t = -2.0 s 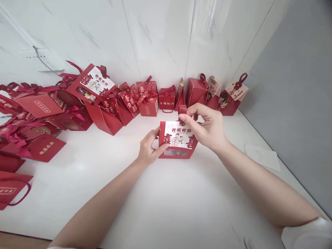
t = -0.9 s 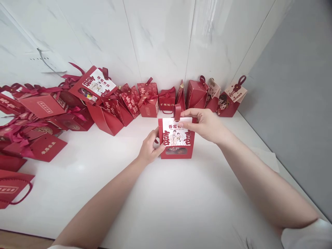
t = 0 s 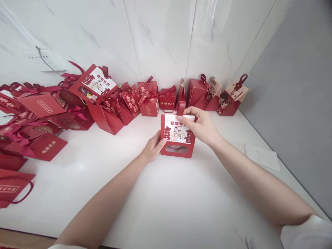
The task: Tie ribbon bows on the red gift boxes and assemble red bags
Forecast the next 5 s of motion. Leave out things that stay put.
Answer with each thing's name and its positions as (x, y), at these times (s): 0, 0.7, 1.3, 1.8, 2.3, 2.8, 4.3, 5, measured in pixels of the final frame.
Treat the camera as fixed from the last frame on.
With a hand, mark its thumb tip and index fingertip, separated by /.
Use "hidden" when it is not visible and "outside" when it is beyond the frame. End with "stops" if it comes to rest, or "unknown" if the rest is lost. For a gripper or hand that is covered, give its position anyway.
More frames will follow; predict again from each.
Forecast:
red gift box with window and white label: (178, 135) (165, 122) (165, 121) (165, 121) (165, 122) (165, 121) (163, 126) (163, 129)
left hand: (166, 139)/(169, 131) (153, 128)/(157, 123) (153, 129)/(156, 121) (153, 129)/(157, 122) (152, 129)/(156, 125) (152, 128)/(151, 121) (150, 127)/(165, 128) (146, 128)/(176, 136)
right hand: (178, 118)/(182, 119) (177, 124)/(176, 119) (179, 126)/(177, 118) (179, 126)/(177, 116) (178, 126)/(177, 116) (177, 128)/(177, 117) (166, 145)/(169, 122) (173, 134)/(169, 121)

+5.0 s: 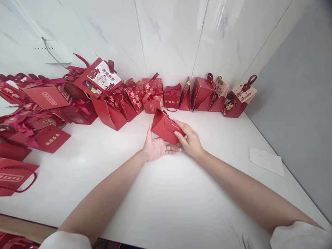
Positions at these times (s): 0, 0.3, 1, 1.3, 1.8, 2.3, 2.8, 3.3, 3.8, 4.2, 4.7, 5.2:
red gift box with window and white label: (167, 127) (166, 121) (183, 124) (187, 128) (185, 128) (185, 123) (179, 118) (162, 115) (165, 121) (165, 121) (171, 121) (165, 126)
left hand: (150, 125)/(180, 135) (159, 132)/(164, 120) (178, 152)/(163, 122) (180, 156)/(169, 131) (172, 149)/(157, 120) (173, 147)/(158, 116) (172, 144)/(159, 117) (150, 122)/(153, 118) (153, 124)/(159, 117) (150, 124)/(161, 120) (162, 137)/(159, 115) (152, 122)/(174, 131)
right hand: (177, 133)/(174, 119) (177, 139)/(174, 119) (178, 147)/(171, 131) (178, 147)/(173, 126) (175, 145)/(175, 141) (173, 143)/(172, 140) (172, 141)/(168, 134) (175, 139)/(169, 126) (176, 131)/(173, 123) (177, 130)/(175, 124) (175, 134)/(174, 120) (171, 139)/(175, 118)

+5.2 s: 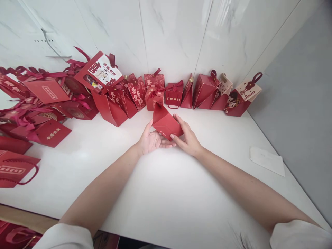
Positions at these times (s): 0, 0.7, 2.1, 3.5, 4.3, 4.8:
red gift box with window and white label: (166, 122) (166, 114) (165, 124) (169, 119) (169, 119) (177, 124)
left hand: (153, 119)/(174, 128) (150, 118)/(164, 118) (148, 119)/(165, 120) (159, 133)/(158, 119) (156, 121)/(160, 119) (158, 139)/(158, 120)
right hand: (171, 136)/(176, 115) (170, 138)/(163, 135) (177, 134)/(182, 113) (180, 125)/(182, 112) (181, 124)/(177, 120) (181, 143)/(181, 119)

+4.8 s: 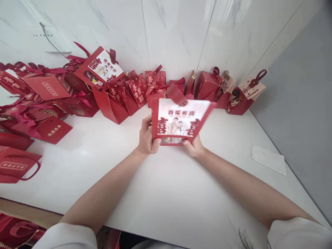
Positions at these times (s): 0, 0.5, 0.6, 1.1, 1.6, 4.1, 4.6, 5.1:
red gift box with window and white label: (179, 122) (169, 115) (169, 115) (166, 115) (167, 122) hidden hidden hidden
left hand: (160, 137)/(160, 118) (157, 122)/(162, 116) (157, 121)/(162, 117) (159, 122)/(153, 109) (158, 121)/(165, 123) unknown
right hand: (183, 142)/(183, 117) (184, 121)/(177, 120) (184, 121)/(177, 120) (175, 129)/(181, 115) (179, 129)/(175, 133) (175, 148)/(173, 142) (176, 145)/(174, 141) (175, 143)/(173, 136)

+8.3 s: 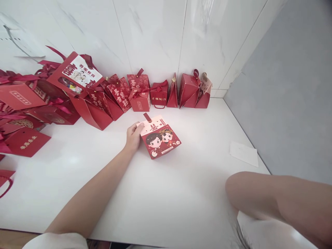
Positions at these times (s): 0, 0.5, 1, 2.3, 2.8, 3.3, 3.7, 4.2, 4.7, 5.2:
red cartoon couple gift box with pink flap: (160, 138) (159, 137) (149, 119) (155, 125) (157, 122) (158, 122) (152, 118) stops
left hand: (144, 124)/(142, 131) (143, 124)/(143, 128) (144, 120)/(142, 115) (140, 122)/(147, 122) (149, 129)/(150, 127) (147, 128)/(143, 132) (143, 123)/(143, 126) (143, 123)/(143, 126) (146, 129)/(146, 130) (144, 125)/(145, 123)

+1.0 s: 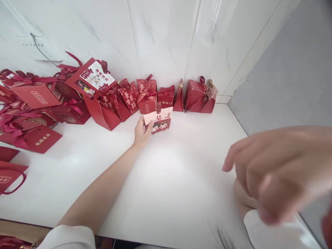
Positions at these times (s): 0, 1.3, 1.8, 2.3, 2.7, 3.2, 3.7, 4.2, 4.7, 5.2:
red cartoon couple gift box with pink flap: (158, 120) (163, 126) (166, 124) (167, 124) (161, 119) (161, 120) (162, 123) stops
left hand: (153, 121)/(150, 116) (150, 123)/(155, 123) (157, 129)/(158, 129) (156, 128)/(151, 132) (152, 124)/(151, 127) (152, 124)/(151, 127) (155, 130)/(154, 131) (153, 125)/(154, 124) (152, 125)/(155, 122) (149, 123)/(154, 122)

